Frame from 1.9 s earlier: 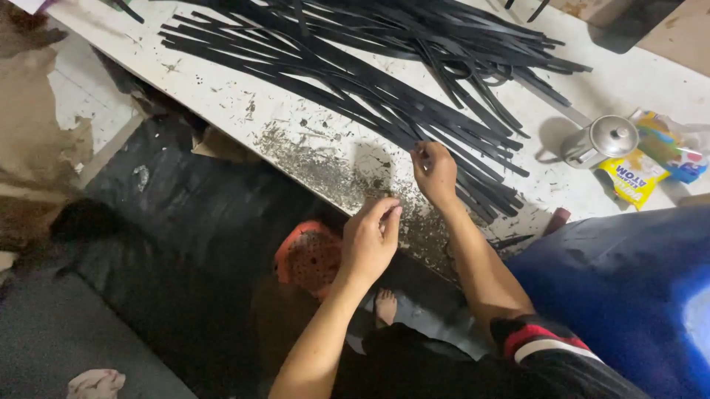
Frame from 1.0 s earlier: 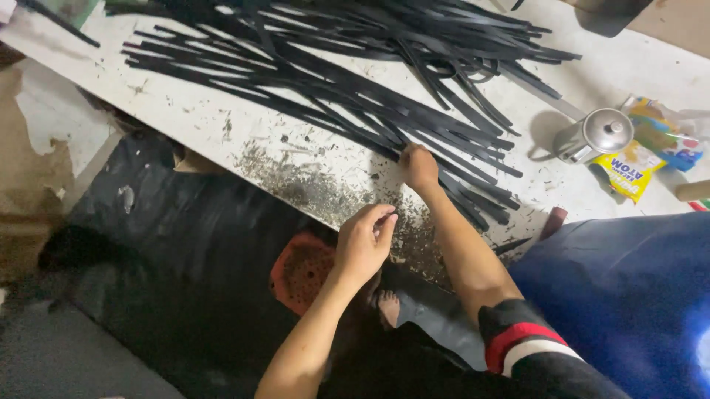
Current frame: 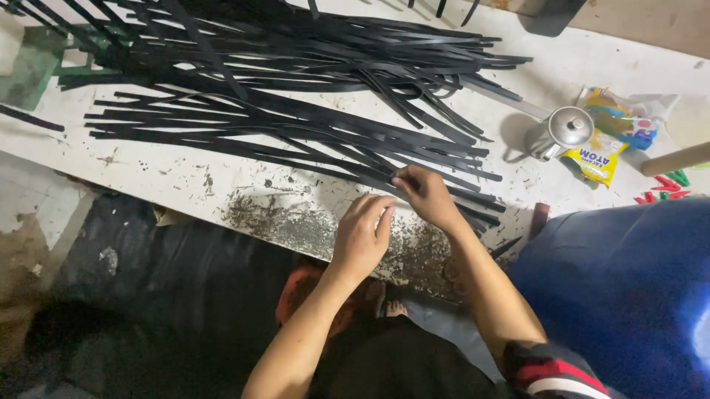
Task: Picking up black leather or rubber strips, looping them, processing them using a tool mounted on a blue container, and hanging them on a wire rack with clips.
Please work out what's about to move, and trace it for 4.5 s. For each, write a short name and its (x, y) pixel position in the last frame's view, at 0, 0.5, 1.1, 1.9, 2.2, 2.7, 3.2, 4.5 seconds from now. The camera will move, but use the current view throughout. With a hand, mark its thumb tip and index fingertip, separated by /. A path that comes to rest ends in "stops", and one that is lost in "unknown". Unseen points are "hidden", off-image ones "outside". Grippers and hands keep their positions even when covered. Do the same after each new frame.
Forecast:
long black leather strip: (333, 162) (339, 225) (416, 279) outside outside outside outside outside
left hand: (391, 208)/(396, 202) (445, 228)/(458, 210) (576, 303)/(608, 300) outside outside outside outside outside
right hand: (394, 183)/(393, 182) (473, 246)/(480, 222) (589, 323)/(601, 305) outside outside outside outside outside

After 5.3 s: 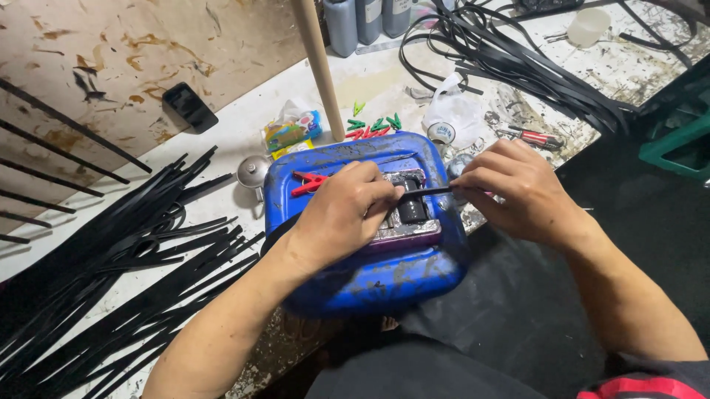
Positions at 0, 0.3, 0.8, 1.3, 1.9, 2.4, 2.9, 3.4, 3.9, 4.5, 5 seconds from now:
right hand: (457, 185)/(460, 187) (421, 192)/(424, 193) (420, 192)/(421, 193) (422, 193)/(425, 193) (433, 191)/(438, 193) (436, 189)/(440, 192) (436, 189)/(440, 194) (435, 190)/(441, 195) (439, 189)/(446, 191) (454, 189)/(461, 189) (449, 191)/(453, 190)

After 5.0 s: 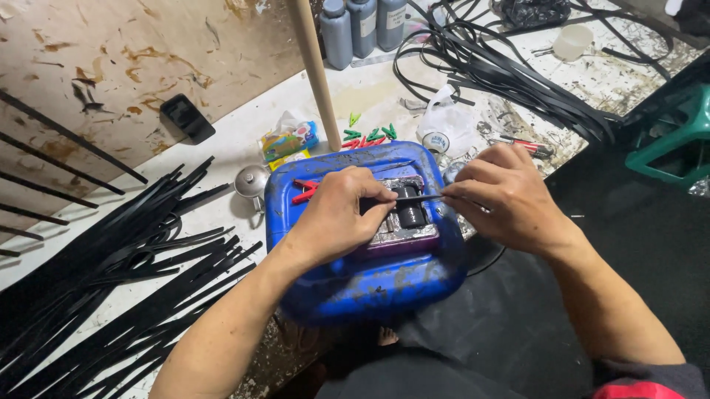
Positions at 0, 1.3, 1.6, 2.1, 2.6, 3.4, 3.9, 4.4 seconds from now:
long black leather strip: (420, 198) (427, 201) (406, 200) (406, 201) (412, 202) (405, 201) (407, 202) (412, 201)
right hand: (445, 197)/(450, 196) (455, 195)/(462, 196) (415, 199)/(422, 200) (416, 199)/(423, 200) (429, 196)/(433, 199) (414, 196)/(418, 200) (414, 197)/(422, 201) (423, 196)/(431, 201)

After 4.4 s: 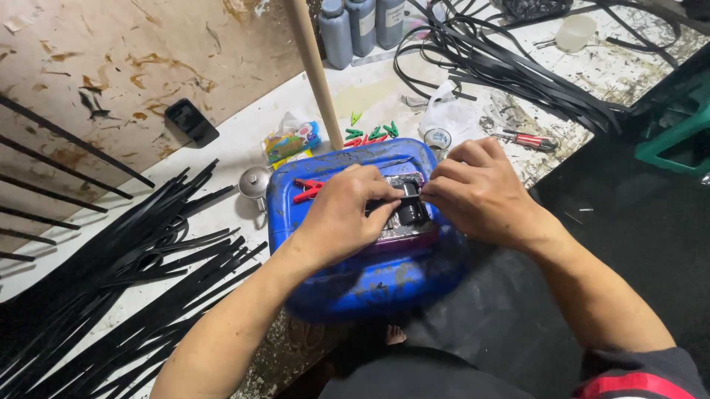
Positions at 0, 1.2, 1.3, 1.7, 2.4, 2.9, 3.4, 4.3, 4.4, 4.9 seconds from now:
long black leather strip: (412, 196) (473, 195) (473, 194) (472, 195) (421, 329) outside outside outside outside outside
left hand: (394, 207)/(398, 202) (433, 251)/(457, 188) (432, 252)/(459, 187) (428, 249)/(453, 161) (393, 343)/(389, 354) outside outside outside outside outside
right hand: (423, 191)/(430, 195) (484, 187)/(490, 194) (490, 184)/(493, 194) (503, 190)/(510, 199) (447, 329)/(471, 333) outside outside outside outside outside

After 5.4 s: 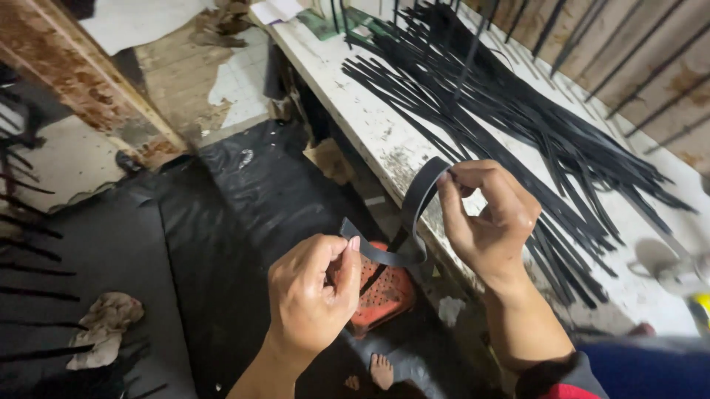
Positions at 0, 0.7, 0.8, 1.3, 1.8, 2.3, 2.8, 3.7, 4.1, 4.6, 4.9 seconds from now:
long black leather strip: (422, 186) (366, 14) outside outside hidden hidden outside hidden outside hidden hidden
left hand: (352, 240)/(341, 266) (322, 116)/(319, 143) (323, 102)/(320, 130) outside unknown
right hand: (446, 172)/(452, 189) outside/(392, 13) outside outside outside outside outside unknown

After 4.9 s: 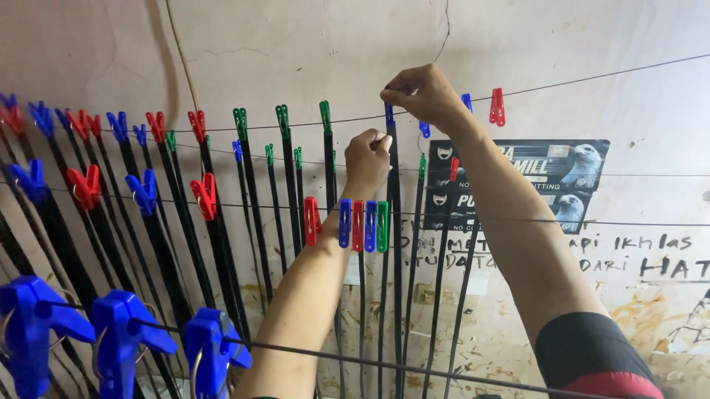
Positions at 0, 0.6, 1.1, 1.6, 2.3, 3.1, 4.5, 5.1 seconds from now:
long black leather strip: (398, 260) (391, 269) (382, 280) (384, 285) (373, 264) (373, 359) hidden hidden
left hand: (388, 138)/(392, 145) (386, 152)/(382, 143) (377, 176)/(375, 164) (384, 176)/(372, 167) (400, 268)/(402, 249) outside outside outside
right hand: (382, 96)/(384, 95) (379, 95)/(381, 90) (368, 97)/(377, 95) (375, 91)/(375, 93) (402, 175)/(401, 161) outside outside outside

